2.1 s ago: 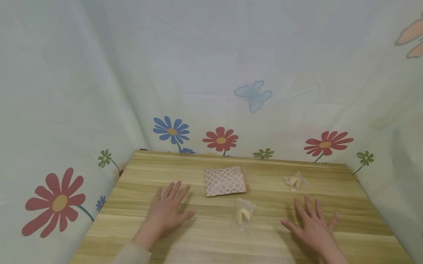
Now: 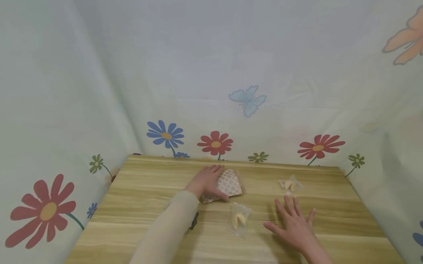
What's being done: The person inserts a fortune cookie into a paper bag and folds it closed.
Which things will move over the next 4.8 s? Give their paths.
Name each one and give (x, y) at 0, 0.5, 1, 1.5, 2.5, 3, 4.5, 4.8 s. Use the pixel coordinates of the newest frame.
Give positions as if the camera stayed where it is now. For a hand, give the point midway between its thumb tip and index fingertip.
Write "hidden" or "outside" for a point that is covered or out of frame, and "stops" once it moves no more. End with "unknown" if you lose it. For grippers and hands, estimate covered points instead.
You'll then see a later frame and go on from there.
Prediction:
patterned paper bag: (222, 186) (222, 186) (222, 187) (221, 188) (216, 194) (217, 195) (215, 197) (216, 198)
wrapped fortune cookie: (239, 219) (239, 219) (239, 219) (239, 219) (237, 219) (230, 224) (249, 194) (246, 185)
left hand: (222, 180) (223, 183) (224, 183) (222, 184) (216, 189) (216, 191) (215, 195) (216, 196)
right hand: (264, 209) (264, 209) (262, 209) (255, 203) (238, 208) (227, 212) (251, 184) (249, 177)

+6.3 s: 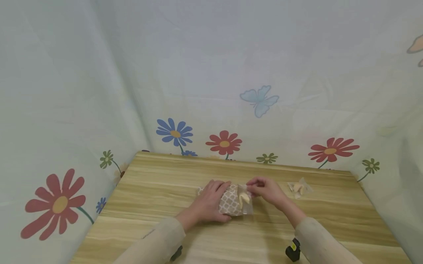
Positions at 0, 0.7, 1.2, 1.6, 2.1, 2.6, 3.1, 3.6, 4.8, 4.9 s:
right hand: (242, 185) (237, 180) (243, 178) (244, 186) (243, 185) (244, 185) (261, 184) (290, 181) (297, 181) (296, 182)

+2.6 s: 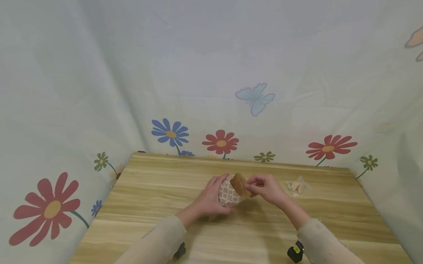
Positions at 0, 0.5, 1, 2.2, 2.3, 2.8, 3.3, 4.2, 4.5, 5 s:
wrapped fortune cookie: (297, 187) (297, 187) (297, 187) (293, 186) (292, 186) (283, 189) (282, 189) (281, 189) (280, 190) (281, 192)
right hand: (242, 185) (258, 184) (288, 180) (295, 180) (294, 181) (291, 188) (289, 181) (278, 186) stops

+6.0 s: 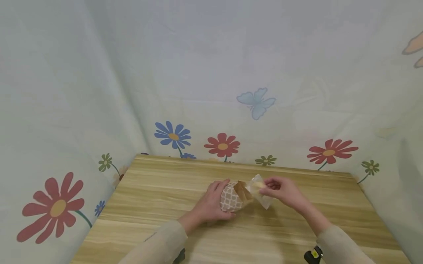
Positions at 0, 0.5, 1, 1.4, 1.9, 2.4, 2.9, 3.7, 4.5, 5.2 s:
patterned paper bag: (229, 199) (230, 201) (229, 201) (227, 201) (226, 199) (229, 197) (230, 197) (230, 199) (234, 207) (234, 212)
wrapped fortune cookie: (260, 190) (248, 185) (241, 181) (238, 183) (237, 183) (237, 181) (239, 182) hidden hidden hidden
left hand: (228, 195) (229, 196) (229, 194) (227, 194) (226, 191) (229, 187) (230, 188) (230, 189) (231, 184) (232, 190)
right hand: (256, 186) (245, 183) (239, 181) (236, 185) (236, 185) (237, 184) (245, 177) (242, 183) stops

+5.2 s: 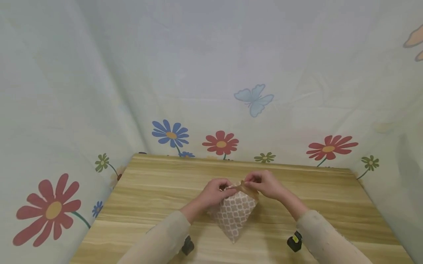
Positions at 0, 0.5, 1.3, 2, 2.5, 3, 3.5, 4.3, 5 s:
patterned paper bag: (233, 210) (232, 208) (240, 204) (239, 206) (237, 208) stops
left hand: (231, 189) (229, 187) (231, 184) (230, 182) (232, 187) (233, 188) (231, 188) (226, 183) (221, 183)
right hand: (240, 183) (242, 180) (246, 186) (246, 184) (244, 190) (241, 188) (242, 190) (247, 187) (248, 188)

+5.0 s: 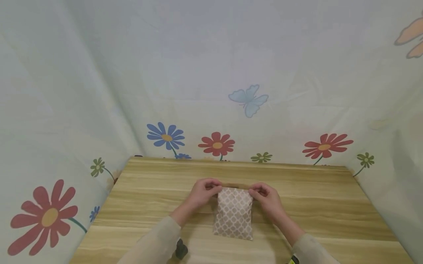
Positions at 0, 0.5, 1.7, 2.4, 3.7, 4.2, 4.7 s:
patterned paper bag: (234, 212) (234, 213) (234, 216) (235, 218) (234, 222) stops
left hand: (218, 185) (219, 186) (222, 188) (223, 191) (222, 194) stops
right hand: (245, 188) (247, 189) (245, 191) (243, 194) (228, 196) stops

